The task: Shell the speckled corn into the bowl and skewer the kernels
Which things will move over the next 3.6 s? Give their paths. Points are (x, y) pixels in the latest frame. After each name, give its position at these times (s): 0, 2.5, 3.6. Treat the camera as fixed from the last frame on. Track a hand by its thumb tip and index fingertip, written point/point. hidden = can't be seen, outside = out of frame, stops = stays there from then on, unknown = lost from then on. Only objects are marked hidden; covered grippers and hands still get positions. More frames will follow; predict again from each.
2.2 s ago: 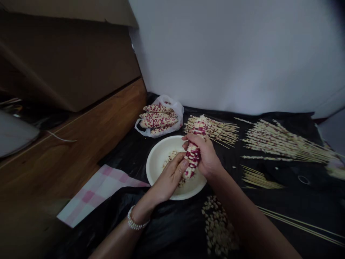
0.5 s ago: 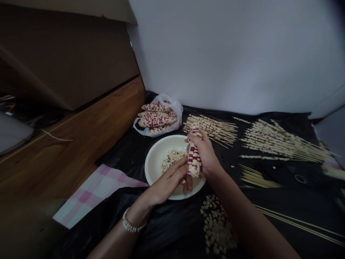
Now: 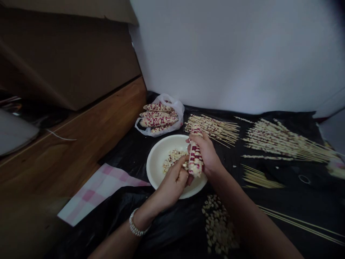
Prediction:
left hand: (187, 169)/(196, 161) (194, 164)/(194, 169) (194, 165)/(194, 175)
right hand: (191, 136)/(194, 135) (198, 134)/(200, 133) (197, 134)/(204, 128)

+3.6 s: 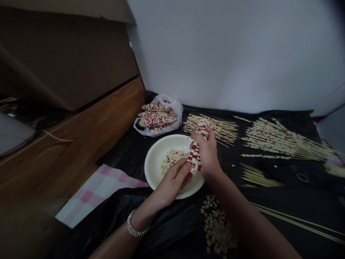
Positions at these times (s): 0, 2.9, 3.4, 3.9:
purple and white speckled corn cob: (197, 150) (192, 153) (189, 154) (188, 154)
left hand: (192, 164)/(192, 175) (185, 163)/(191, 175) (185, 162)/(188, 175) (180, 160)/(191, 164)

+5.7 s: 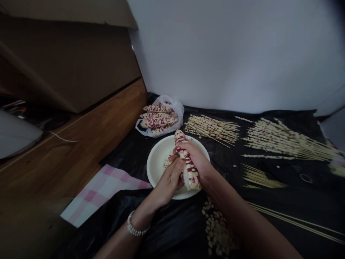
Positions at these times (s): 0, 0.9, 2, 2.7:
purple and white speckled corn cob: (187, 160) (184, 161) (181, 163) (192, 150)
right hand: (177, 143)/(178, 143) (177, 142)/(176, 145) (174, 143)/(173, 144) (190, 134)/(190, 134)

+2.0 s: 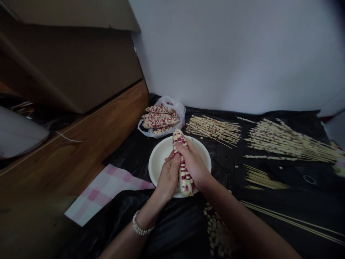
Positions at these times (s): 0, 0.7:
purple and white speckled corn cob: (184, 163) (194, 150)
left hand: (180, 153)/(190, 160) (176, 154)/(180, 153)
right hand: (177, 143)/(176, 144) (192, 134)/(193, 134)

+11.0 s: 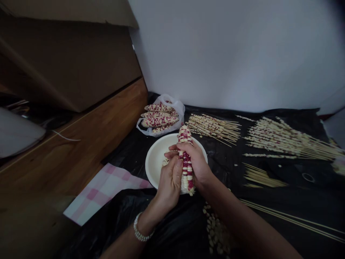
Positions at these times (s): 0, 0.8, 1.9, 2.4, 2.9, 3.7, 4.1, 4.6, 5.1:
purple and white speckled corn cob: (186, 160) (185, 163) (186, 163) (188, 158) (196, 147) (199, 146) (199, 146) (200, 145) (195, 149)
left hand: (181, 160)/(187, 167) (181, 159)/(188, 163) (181, 156)/(187, 163) (179, 158)/(180, 161) (171, 151)/(175, 146) (189, 160)/(195, 165) (187, 159)/(195, 163) (184, 158)/(195, 166) unknown
right hand: (177, 144)/(180, 143) (178, 140)/(179, 141) (178, 141)/(180, 143) (184, 136)/(186, 138) (194, 128)/(198, 131) (195, 132)/(201, 132) (196, 132)/(201, 133) (196, 134)/(203, 133) (192, 134)/(197, 135)

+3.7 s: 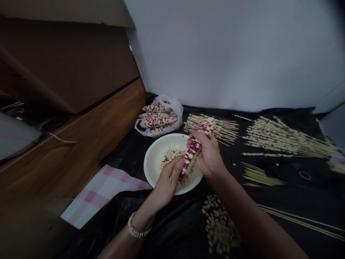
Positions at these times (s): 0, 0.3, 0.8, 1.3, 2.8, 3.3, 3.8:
purple and white speckled corn cob: (196, 146) (197, 146) (197, 145) (192, 149) (188, 163) (185, 161) (184, 164)
right hand: (192, 132)/(198, 132) (193, 132)/(198, 133) (192, 134)/(199, 134) (188, 135)/(194, 136) (182, 142)/(183, 150) (179, 139)/(180, 144) (176, 143)/(174, 147)

